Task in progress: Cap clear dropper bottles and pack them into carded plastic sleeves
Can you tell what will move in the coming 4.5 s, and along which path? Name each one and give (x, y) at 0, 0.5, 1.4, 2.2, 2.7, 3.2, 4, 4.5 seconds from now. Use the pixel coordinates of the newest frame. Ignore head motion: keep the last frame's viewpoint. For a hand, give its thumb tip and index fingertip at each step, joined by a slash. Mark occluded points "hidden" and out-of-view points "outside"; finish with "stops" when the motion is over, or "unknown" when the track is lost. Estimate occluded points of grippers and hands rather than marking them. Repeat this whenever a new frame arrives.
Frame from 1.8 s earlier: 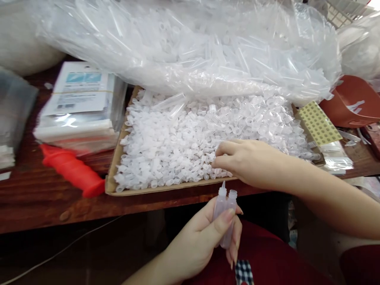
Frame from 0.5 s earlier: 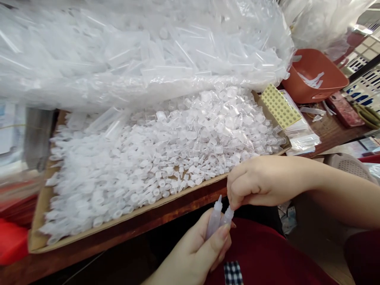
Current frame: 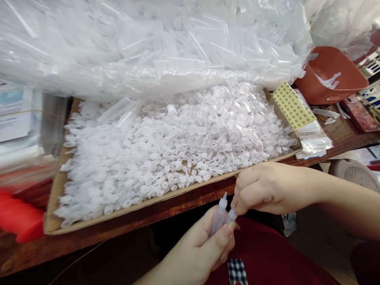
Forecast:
pair of clear dropper bottles: (223, 222) (199, 227) (224, 219) (237, 232) (235, 233) (232, 236) (211, 230) (220, 227)
white nozzle tip: (233, 213) (209, 197) (239, 201) hidden hidden hidden hidden hidden
clear bottle cap: hidden hidden (246, 194) (255, 220) (253, 222) (252, 226) (227, 223) (238, 212)
left hand: (235, 220)/(236, 234) (208, 212)/(221, 219) (238, 222)/(244, 218) (256, 241)/(255, 247) (252, 242)/(252, 252) (250, 244)/(250, 254) (227, 240)/(233, 252) (237, 230)/(239, 248)
right hand: (241, 205)/(237, 219) (224, 155)/(218, 151) (253, 199)/(235, 191) (259, 226)/(256, 218) (254, 233)/(251, 222) (245, 242)/(261, 235) (226, 236)/(228, 222) (223, 149)/(224, 145)

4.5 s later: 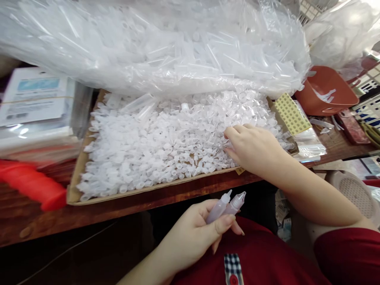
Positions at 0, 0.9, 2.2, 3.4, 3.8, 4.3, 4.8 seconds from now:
pair of clear dropper bottles: (222, 212) (237, 218) (264, 219) (325, 189) (331, 189) (320, 183) outside
clear bottle cap: (239, 200) hidden hidden (323, 166) (338, 178) (325, 173) outside
clear bottle cap: hidden (251, 206) (275, 209) (315, 166) (329, 172) (319, 168) outside
clear plastic sleeve with printed card: hidden hidden hidden (301, 125) (301, 125) (300, 126) (362, 136)
left hand: (237, 213)/(237, 232) (255, 222)/(253, 236) (284, 224)/(271, 240) (350, 187)/(324, 181) (334, 133)/(322, 127) (302, 134)/(299, 128) (353, 157)/(362, 135)
right hand: (228, 145)/(229, 142) (257, 209)/(252, 206) (277, 214)/(268, 209) (355, 222)/(300, 212) (335, 195)/(309, 200) (325, 187)/(301, 191) outside

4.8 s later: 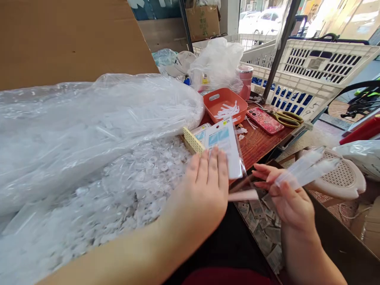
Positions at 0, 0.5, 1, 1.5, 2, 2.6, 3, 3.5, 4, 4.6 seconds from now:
pair of clear dropper bottles: (303, 174) (168, 223) (110, 265) outside outside outside hidden hidden hidden hidden
clear bottle cap: (328, 165) (174, 202) (105, 275) outside hidden hidden hidden hidden hidden hidden
clear bottle cap: (316, 155) (161, 198) (103, 240) outside hidden hidden hidden hidden hidden hidden
clear plastic sleeve with printed card: (224, 154) (143, 238) (91, 269) (86, 266) (113, 259) (111, 259) (116, 268) (112, 284) outside outside
white adhesive backing strip: (242, 196) outside outside outside outside outside outside outside outside outside
left hand: (221, 181)/(225, 153) outside/(113, 274) outside outside/(93, 283) outside/(132, 283) outside outside outside/(117, 281) outside/(139, 261) outside/(143, 259)
right hand: (276, 182)/(265, 183) (149, 257)/(151, 253) outside outside outside outside/(141, 258) outside/(150, 258) outside/(140, 256) (163, 277)/(124, 274) outside/(131, 274)

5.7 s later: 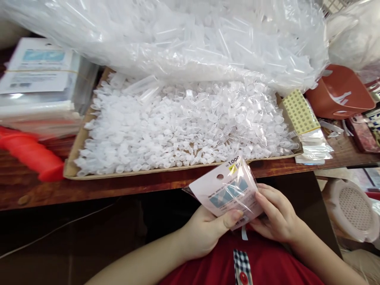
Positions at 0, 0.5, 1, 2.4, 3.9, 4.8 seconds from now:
clear plastic sleeve with printed card: (227, 193) (226, 185) (230, 186) (232, 178) (242, 150) (213, 136)
white adhesive backing strip: (244, 233) (243, 240) (255, 240) (235, 236) hidden (283, 194)
left hand: (241, 210)/(251, 194) (237, 193)/(242, 179) (239, 188)/(242, 177) (229, 206)/(234, 191) (246, 190)/(255, 168) (228, 182)/(214, 167)
right hand: (252, 214)/(257, 196) (246, 209)/(252, 180) (251, 208)/(251, 177) (245, 210)/(250, 177) (245, 219)/(236, 219) (309, 190)/(316, 191)

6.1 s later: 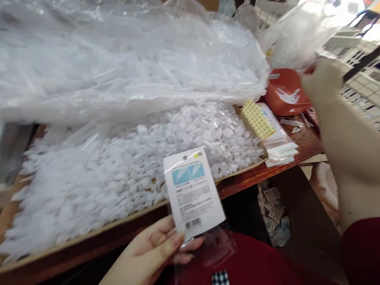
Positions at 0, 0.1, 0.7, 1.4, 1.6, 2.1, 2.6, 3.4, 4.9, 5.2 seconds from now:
left hand: (194, 235)/(196, 217) (194, 235)/(197, 217) (193, 234)/(204, 212) (188, 244)/(198, 219) (191, 245)/(199, 221) (195, 234)/(200, 216) (185, 235)/(194, 214) (188, 238)/(199, 217) (195, 235)/(210, 218) (194, 238)/(212, 221)
right hand: (302, 71)/(306, 76) (298, 68)/(301, 75) (194, 281)/(197, 270) (202, 274)/(195, 271) (229, 240)/(220, 243) (236, 248)/(238, 251) (201, 273)/(195, 268) (206, 235)/(186, 224) (193, 229)/(200, 237) (192, 228)/(199, 235)

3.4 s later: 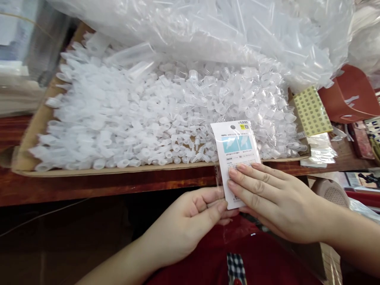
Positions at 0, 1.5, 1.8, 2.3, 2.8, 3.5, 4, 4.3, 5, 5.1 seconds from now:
clear plastic sleeve with printed card: (239, 165) (243, 162) (243, 162) (243, 159) (244, 160) (244, 159) (245, 157) (238, 159) (234, 160) (231, 159)
left hand: (235, 201)/(248, 186) (242, 201)/(257, 191) (244, 203)/(257, 194) (241, 202)/(257, 196) (232, 196)/(251, 201) (236, 200)/(253, 197) (241, 202)/(250, 180) (234, 200)/(240, 183) (250, 202)/(245, 190) (250, 200)/(247, 193)
right hand: (250, 205)/(227, 188) (238, 195)/(239, 205) (238, 194)/(237, 203) (236, 193)/(237, 204) (235, 194)/(235, 201) (234, 190)/(235, 196) (238, 193)/(238, 192) (266, 204)/(273, 180) (268, 194)/(273, 197) (268, 193)/(272, 196)

